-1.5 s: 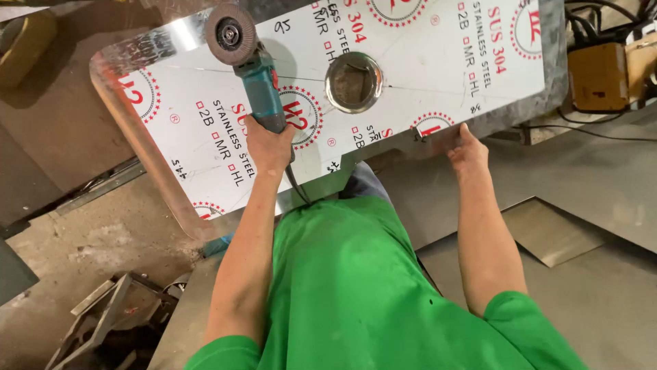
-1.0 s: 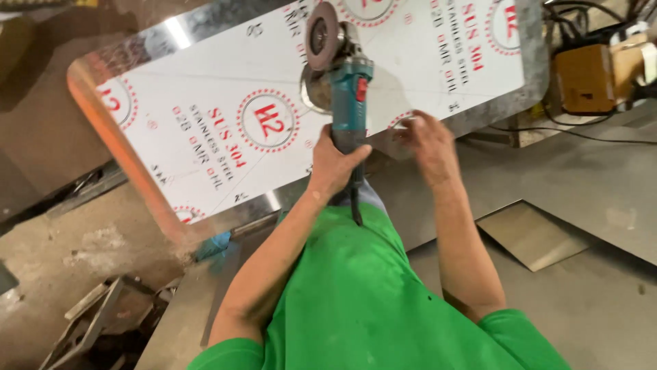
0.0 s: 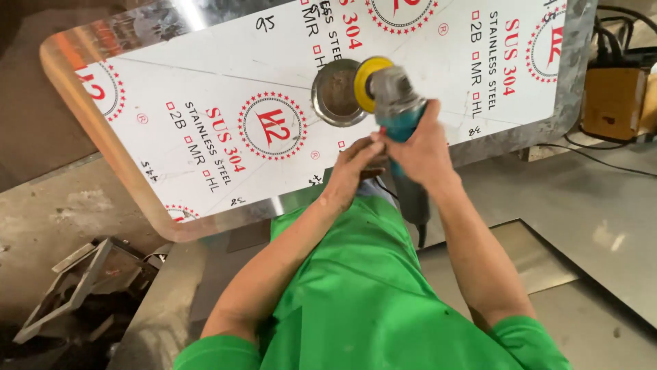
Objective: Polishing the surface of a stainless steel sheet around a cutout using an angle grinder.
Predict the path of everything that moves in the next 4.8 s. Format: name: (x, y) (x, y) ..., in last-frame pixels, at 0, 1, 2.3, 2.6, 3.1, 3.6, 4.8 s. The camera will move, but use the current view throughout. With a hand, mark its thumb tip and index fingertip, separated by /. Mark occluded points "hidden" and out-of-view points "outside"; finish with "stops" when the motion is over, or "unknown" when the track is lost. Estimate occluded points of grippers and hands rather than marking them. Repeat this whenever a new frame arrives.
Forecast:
teal angle grinder with yellow disc: (400, 125) (346, 112) (347, 106) (340, 113) (342, 109) (339, 111) (357, 108)
left hand: (375, 146)/(383, 140) (341, 117)/(339, 142) (342, 111)/(347, 136) (334, 117)/(344, 137) (335, 115)/(346, 135) (330, 120)/(342, 140) (352, 113)/(352, 138)
right hand: (379, 131)/(415, 111) (336, 131)/(366, 101) (344, 131)/(369, 102) (338, 137)/(363, 101) (340, 135)/(361, 98) (341, 138)/(359, 99) (353, 132)/(375, 103)

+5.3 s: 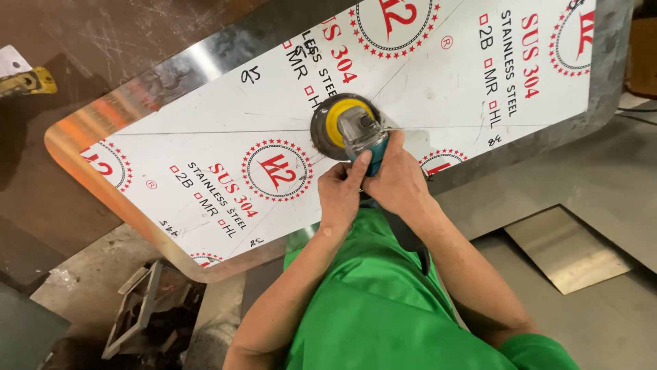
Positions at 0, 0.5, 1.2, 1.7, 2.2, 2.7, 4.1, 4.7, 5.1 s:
teal angle grinder with yellow disc: (370, 147) (368, 150) (366, 151) (353, 152) (345, 154) (346, 156) (341, 146) stops
left hand: (365, 156)/(362, 178) (366, 157)/(363, 179) (363, 160)/(363, 184) (348, 162)/(357, 185) (338, 169)/(356, 182) (340, 170)/(362, 181) (336, 157)/(363, 166) stops
right hand: (361, 174)/(391, 139) (360, 172)/(392, 143) (364, 178)/(389, 146) (354, 180)/(375, 143) (350, 181)/(365, 145) (356, 187)/(364, 145) (347, 161)/(349, 125) (351, 170)/(344, 129) (350, 169)/(345, 130)

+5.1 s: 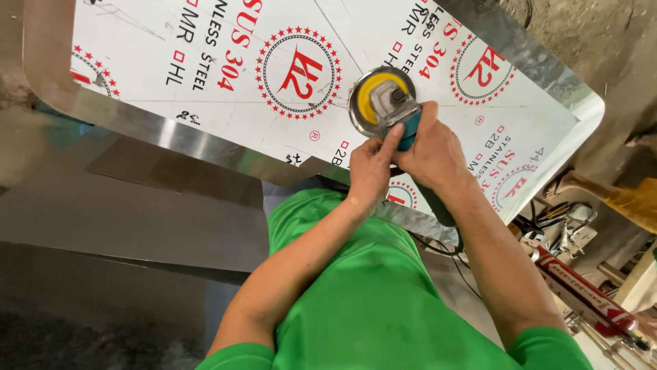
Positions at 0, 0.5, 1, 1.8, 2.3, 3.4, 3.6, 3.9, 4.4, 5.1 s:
teal angle grinder with yellow disc: (402, 124) (399, 127) (397, 132) (395, 135) (402, 139) (412, 123) (405, 130) (406, 120) (410, 141) (402, 124)
left hand: (397, 129)/(400, 152) (390, 134)/(399, 155) (387, 140)/(396, 158) (385, 144)/(397, 155) (394, 147)/(403, 156) (404, 131)/(408, 147) (398, 138)/(404, 154) (397, 127)/(401, 146) (404, 148)/(407, 166) (392, 131)/(396, 154)
right hand: (390, 147)/(423, 117) (389, 150)/(421, 118) (385, 153)/(419, 121) (384, 161)/(417, 122) (393, 159)/(423, 122) (398, 139)/(428, 112) (393, 149)/(425, 114) (392, 142)/(425, 106) (399, 162)/(430, 129) (387, 149)/(420, 113)

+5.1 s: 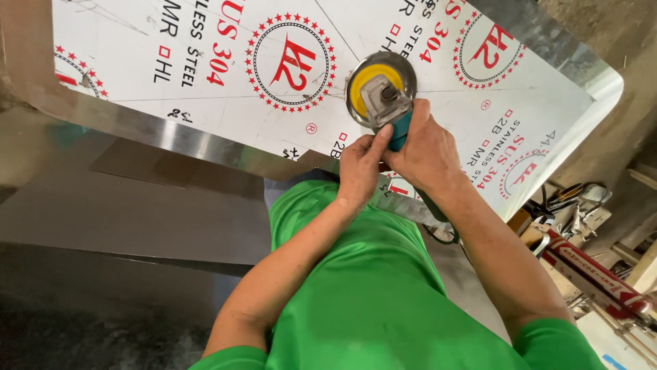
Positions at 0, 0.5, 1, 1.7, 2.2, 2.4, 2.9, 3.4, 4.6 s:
teal angle grinder with yellow disc: (395, 122) (392, 126) (392, 128) (396, 114) (400, 125) (396, 123) (398, 118) (402, 109) (399, 109)
left hand: (385, 130)/(390, 152) (386, 134)/(387, 159) (383, 135)/(387, 163) (387, 120)/(388, 151) (395, 132)/(393, 159) (389, 129)/(388, 156) (391, 122)/(391, 149) (394, 114)/(388, 142) (392, 111)/(390, 143)
right hand: (380, 148)/(414, 110) (379, 146)/(412, 110) (381, 153)/(414, 112) (385, 137)/(418, 105) (389, 147)/(422, 116) (382, 145)/(417, 111) (384, 138)/(421, 108) (386, 129)/(425, 101) (388, 133)/(425, 102)

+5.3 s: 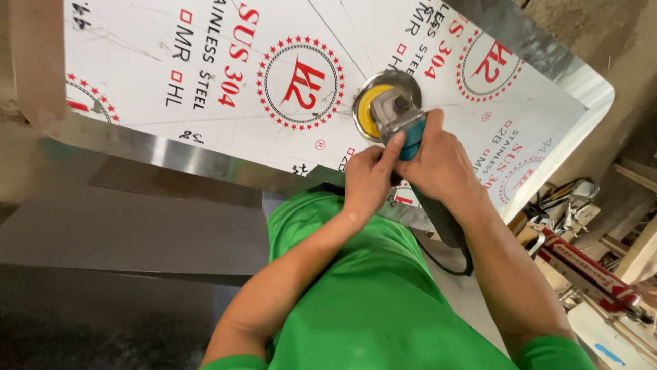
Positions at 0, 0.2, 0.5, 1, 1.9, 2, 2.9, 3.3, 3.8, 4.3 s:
teal angle grinder with yellow disc: (407, 134) (408, 128) (407, 128) (403, 128) (405, 129) (408, 126) (413, 123) (412, 124) (411, 121) (407, 123)
left hand: (400, 139)/(392, 168) (400, 132)/(396, 163) (398, 132)/(397, 165) (395, 132)/(394, 164) (396, 133)/(399, 164) (399, 132)/(400, 164) (402, 129)/(406, 160) (404, 130)/(403, 162) (401, 126)/(403, 155) (397, 130)/(402, 160)
right hand: (396, 148)/(430, 122) (397, 150)/(431, 123) (398, 150)/(430, 120) (395, 152)/(429, 120) (397, 152)/(429, 116) (398, 150)/(427, 116) (398, 143)/(429, 107) (400, 143)/(429, 106) (401, 139)/(431, 102) (394, 141)/(426, 108)

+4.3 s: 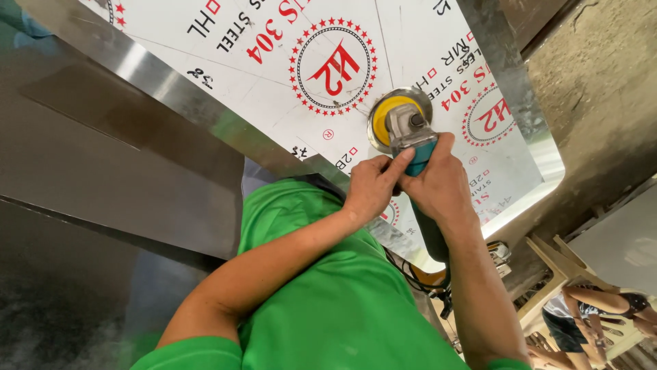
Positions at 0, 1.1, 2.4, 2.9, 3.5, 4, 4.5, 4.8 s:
teal angle grinder with yellow disc: (417, 151) (422, 154) (417, 153) (415, 155) (404, 159) (389, 155) (399, 158) (400, 158)
left hand: (408, 153)/(398, 182) (414, 155)/(401, 185) (412, 155)/(398, 183) (408, 159)/(396, 189) (401, 159)/(384, 177) (385, 154)/(364, 174) (399, 157)/(373, 174) (400, 158)/(374, 175)
right hand: (400, 163)/(437, 144) (404, 172)/(442, 145) (401, 167)/(439, 145) (399, 172)/(437, 147) (388, 171)/(427, 160) (376, 171)/(408, 162) (389, 168)/(416, 164) (388, 171)/(415, 164)

